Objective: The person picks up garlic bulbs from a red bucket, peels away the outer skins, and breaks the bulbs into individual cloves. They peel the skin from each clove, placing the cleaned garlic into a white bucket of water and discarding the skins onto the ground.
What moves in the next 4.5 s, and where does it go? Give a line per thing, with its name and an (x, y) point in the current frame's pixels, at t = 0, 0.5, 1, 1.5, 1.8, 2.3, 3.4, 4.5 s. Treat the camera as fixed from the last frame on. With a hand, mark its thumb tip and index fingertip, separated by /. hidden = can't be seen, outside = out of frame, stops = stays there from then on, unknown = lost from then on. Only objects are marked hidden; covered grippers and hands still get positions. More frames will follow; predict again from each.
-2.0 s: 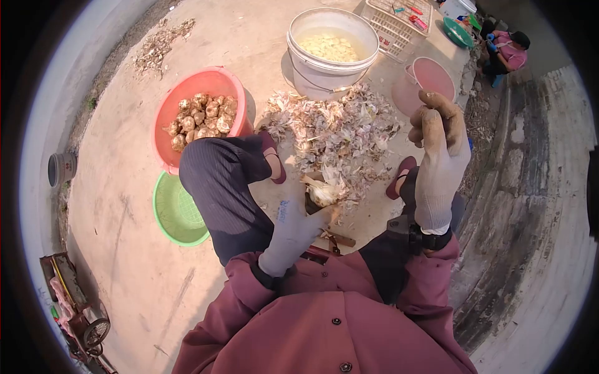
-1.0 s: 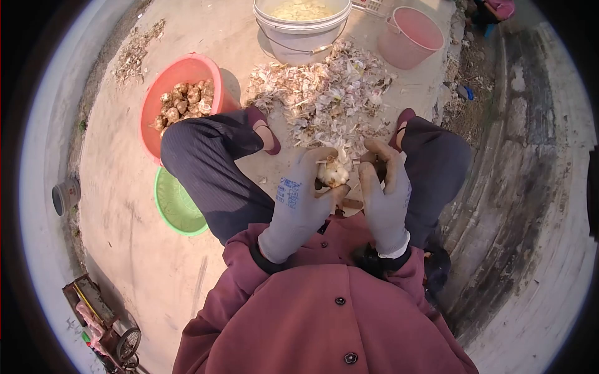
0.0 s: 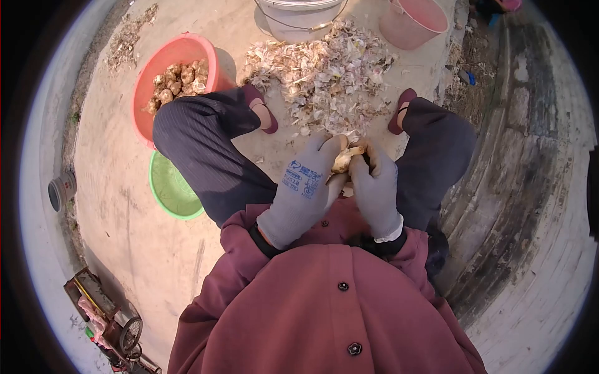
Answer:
garlic bulb: (345, 159) (342, 144) (346, 146) (348, 153) (323, 140) (338, 138) (353, 154) (354, 147)
left hand: (340, 176)/(343, 142) (349, 168)/(344, 122) (334, 167)/(343, 127) (335, 173)/(348, 136) (330, 161)/(327, 120) (328, 163)/(332, 112) (349, 167)/(351, 127) (352, 160)/(355, 122)
right hand: (352, 161)/(348, 154) (371, 148)/(359, 140) (351, 159)/(349, 157) (352, 164)/(341, 156) (352, 166)/(338, 164) unknown

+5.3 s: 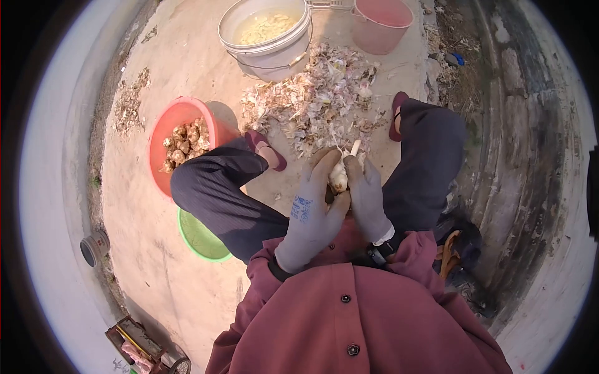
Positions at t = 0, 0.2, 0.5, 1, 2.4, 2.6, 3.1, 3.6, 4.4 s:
garlic bulb: (340, 175) (333, 171) (336, 178) (324, 185) (317, 170) (316, 181) (323, 198) (321, 184) (321, 190)
left hand: (342, 190)/(336, 152) (341, 178)/(318, 159) (332, 183)/(331, 168) (300, 171)/(308, 164) (296, 156)/(311, 160) (306, 163)/(317, 168) (314, 180)/(322, 186) (306, 172)/(311, 174) (308, 180)/(302, 177)
right hand: (347, 164)/(340, 159) (340, 163)/(339, 158) (340, 180)/(344, 164) (330, 164)/(326, 163) (331, 165)/(317, 147) (328, 177)/(317, 159) (327, 188)/(326, 179) (336, 178)/(325, 163) (327, 186)/(325, 165)

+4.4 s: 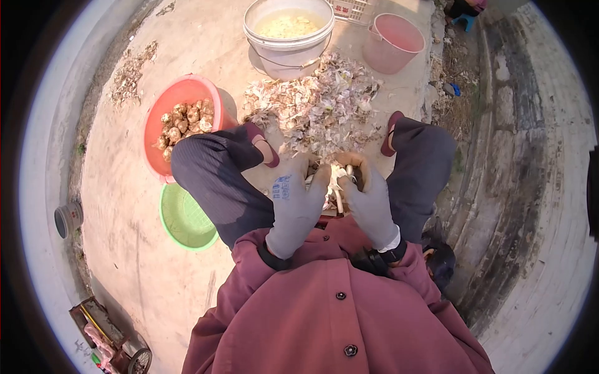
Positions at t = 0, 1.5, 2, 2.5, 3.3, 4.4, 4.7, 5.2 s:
garlic bulb: (334, 181) (335, 165) (328, 167) (328, 169) (342, 155) (320, 166) (312, 162) (319, 162)
left hand: (324, 170)/(317, 167) (322, 147)/(322, 154) (318, 149)/(317, 159) (315, 151)/(315, 162) (337, 120)/(339, 136) (312, 154)/(319, 148) (302, 148)/(317, 143) (314, 153)/(322, 154)
right hand: (341, 178)/(341, 159) (354, 162)/(340, 157) (341, 173)/(333, 166) (343, 173)/(336, 172) (352, 151)/(346, 150) (346, 163)/(335, 162) (351, 160)/(341, 158) (339, 164)/(333, 165)

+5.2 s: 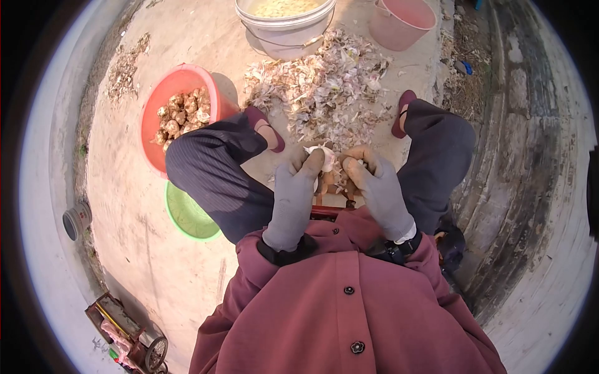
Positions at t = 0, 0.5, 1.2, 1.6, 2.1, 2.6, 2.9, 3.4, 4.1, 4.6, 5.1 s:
garlic bulb: (325, 160) (328, 156) (315, 163) (296, 155) (287, 152) (285, 142) (280, 132) hidden hidden hidden hidden
handful of peeled garlic cloves: hidden (346, 174) (352, 176) (356, 177) (345, 138) outside (290, 25) (321, 126) (347, 142) (344, 154) hidden
left hand: (319, 151)/(329, 149) (314, 145)/(331, 141) (301, 154)/(320, 152) (301, 147)/(306, 139) (279, 138)/(290, 138) (275, 131)/(289, 134) (277, 117)/(287, 128) (325, 142)/(315, 134) (342, 159)/(335, 161) (321, 159)/(317, 156) (329, 154)/(323, 153)
right hand: (347, 163)/(341, 164) (326, 177)/(333, 172) (322, 182)/(327, 173) (352, 169)/(344, 178) (346, 121)/(332, 124) outside (301, 7)/(279, 15) (333, 110)/(310, 109) (348, 150)/(335, 128) (343, 164)/(331, 144) (344, 168)/(329, 157)

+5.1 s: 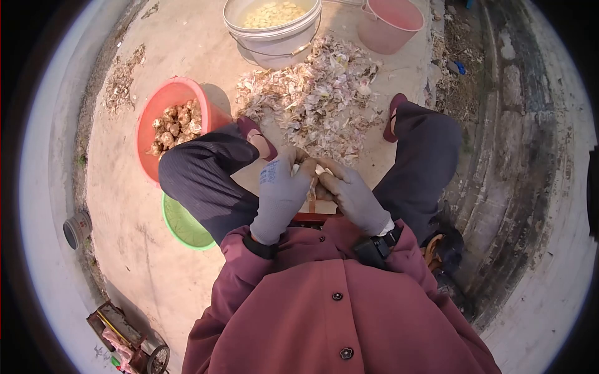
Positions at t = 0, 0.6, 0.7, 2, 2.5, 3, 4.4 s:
left hand: (311, 162)/(306, 161) (314, 173)/(310, 167) (314, 172)/(309, 167) (288, 170)/(290, 178) (288, 170)/(291, 177) (295, 175)/(297, 172) (300, 189)/(295, 185)
right hand: (326, 175)/(311, 165) (321, 181)/(309, 165) (321, 179)/(309, 162) (348, 177)/(332, 175) (343, 186)/(325, 184) (363, 136)/(325, 136) (313, 169)/(305, 182)

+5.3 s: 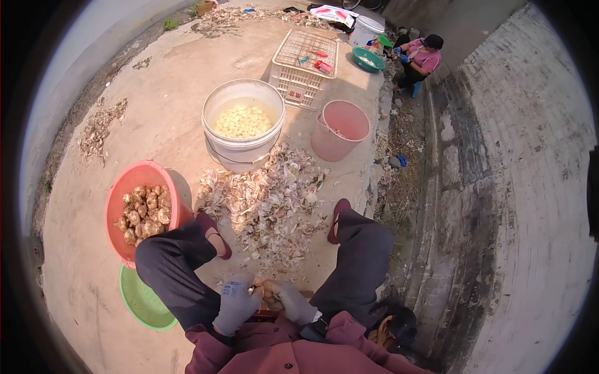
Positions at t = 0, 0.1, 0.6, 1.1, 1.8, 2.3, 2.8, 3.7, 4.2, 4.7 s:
single garlic clove: hidden hidden (244, 268) (260, 279) (265, 285) (279, 283) (274, 283) (273, 275) (270, 284) (273, 291)
left hand: (260, 285)/(257, 281) (259, 283)/(256, 279) (233, 256)/(247, 259) (248, 271)/(250, 262) (256, 275)/(267, 277) (256, 282)/(258, 280) (226, 278)/(221, 264) (267, 282)/(264, 275) (264, 282)/(267, 278) (267, 285)/(268, 286)
right hand: (269, 279)/(270, 293) (273, 272)/(271, 289) (268, 88)/(273, 79) (257, 286)/(257, 290) (267, 290)/(268, 297) (298, 262)/(268, 262) (285, 269)/(264, 266) (277, 282)/(274, 272) (280, 286)/(273, 277) (281, 293)/(277, 286)

